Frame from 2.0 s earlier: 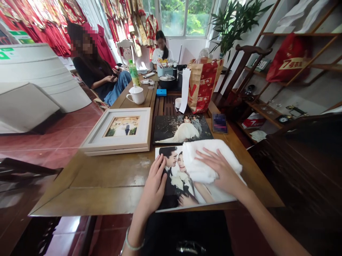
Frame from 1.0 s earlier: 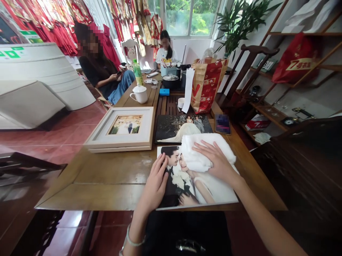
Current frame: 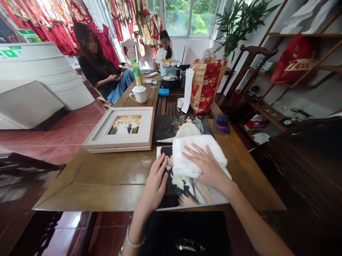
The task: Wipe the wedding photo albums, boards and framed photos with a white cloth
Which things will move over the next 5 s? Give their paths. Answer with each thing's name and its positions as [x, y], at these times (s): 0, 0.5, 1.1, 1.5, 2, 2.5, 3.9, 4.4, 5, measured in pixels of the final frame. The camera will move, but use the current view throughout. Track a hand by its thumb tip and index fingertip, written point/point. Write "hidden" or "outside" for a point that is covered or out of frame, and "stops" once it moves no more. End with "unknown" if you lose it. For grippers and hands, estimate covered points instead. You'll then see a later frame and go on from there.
white cloth: [199, 156] [205, 184] [203, 193] [196, 167] [202, 186] [188, 154] [220, 177] [203, 211] [200, 209]
right hand: [199, 173]/[181, 155] [209, 205]/[183, 181] [205, 215]/[180, 190] [196, 180]/[182, 161] [204, 198]/[192, 192] [191, 169]/[173, 154] [216, 192]/[196, 165] [215, 239]/[183, 212] [210, 237]/[178, 208]

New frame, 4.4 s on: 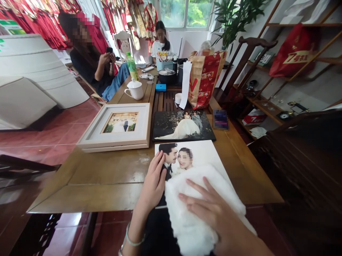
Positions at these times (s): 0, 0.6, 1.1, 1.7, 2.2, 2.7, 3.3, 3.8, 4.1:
white cloth: [203, 207] [200, 205] [199, 199] [206, 149] [223, 198] [205, 148] [210, 165] [217, 182] [216, 184]
right hand: [215, 234]/[183, 209] [210, 233]/[178, 205] [205, 219]/[179, 199] [204, 161]/[191, 144] [216, 215]/[202, 187] [200, 162]/[190, 146] [208, 179]/[193, 159] [213, 199]/[197, 174] [211, 200]/[197, 176]

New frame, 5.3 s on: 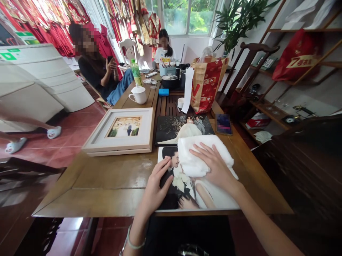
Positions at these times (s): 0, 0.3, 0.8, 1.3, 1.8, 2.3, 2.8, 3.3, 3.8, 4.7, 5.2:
white cloth: [204, 156] [214, 194] [201, 158] [209, 194] [200, 170] [216, 167] [203, 193] [200, 162] [206, 200] [204, 187] [206, 202]
left hand: [172, 175]/[174, 161] [172, 176]/[175, 160] [172, 175]/[173, 158] [168, 172]/[173, 159] stops
right hand: [195, 172]/[189, 153] [208, 212]/[193, 185] [202, 174]/[186, 156] [208, 211]/[190, 188] [202, 189]/[184, 166] [211, 181]/[198, 162] [203, 213]/[181, 186] [199, 181]/[183, 160] [215, 219]/[187, 194] [205, 210]/[186, 188] [211, 227]/[185, 201]

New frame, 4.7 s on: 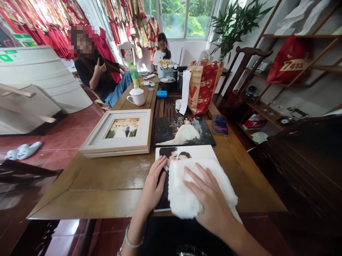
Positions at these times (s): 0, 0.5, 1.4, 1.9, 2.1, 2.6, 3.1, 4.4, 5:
white cloth: [201, 187] [202, 202] [221, 172] [215, 169] [215, 193] [209, 154] [218, 192] [198, 186] [194, 173]
right hand: [201, 209]/[183, 188] [207, 226]/[182, 201] [222, 190]/[198, 168] [216, 188]/[193, 166] [223, 217]/[189, 187] [206, 166]/[191, 151] [224, 209]/[199, 182] [202, 206]/[176, 178] [191, 192]/[176, 166]

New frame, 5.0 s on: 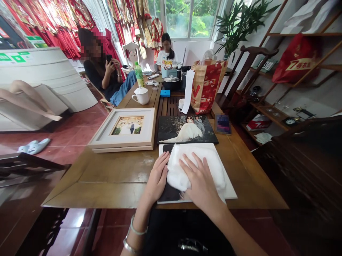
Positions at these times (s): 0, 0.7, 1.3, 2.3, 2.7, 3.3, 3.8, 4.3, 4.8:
white cloth: [196, 169] [188, 146] [218, 180] [219, 175] [211, 161] [204, 156] [211, 191] [199, 150] [217, 191]
right hand: [193, 187]/[178, 162] [191, 155]/[175, 148] [214, 196]/[198, 175] [217, 190]/[199, 171] [207, 174]/[195, 158] [198, 172]/[190, 153] [215, 205]/[195, 178] [200, 162]/[190, 147] [217, 201]/[203, 180]

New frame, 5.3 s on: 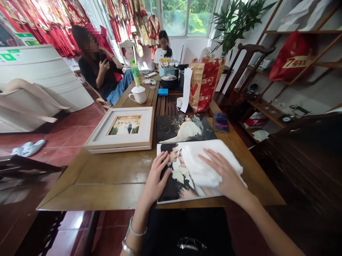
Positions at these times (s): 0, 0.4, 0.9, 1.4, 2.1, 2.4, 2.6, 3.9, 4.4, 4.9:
white cloth: [211, 163] [210, 185] [205, 188] [194, 153] [200, 157] [202, 200] [198, 172] [211, 196] [205, 146] [224, 191]
right hand: [213, 177]/[199, 157] [211, 201]/[192, 172] [209, 209]/[182, 181] [200, 167]/[178, 156] [203, 171]/[181, 154] [199, 221]/[177, 192] [195, 192]/[181, 164] [218, 218]/[186, 190] [206, 159]/[191, 145] [228, 208]/[201, 184]

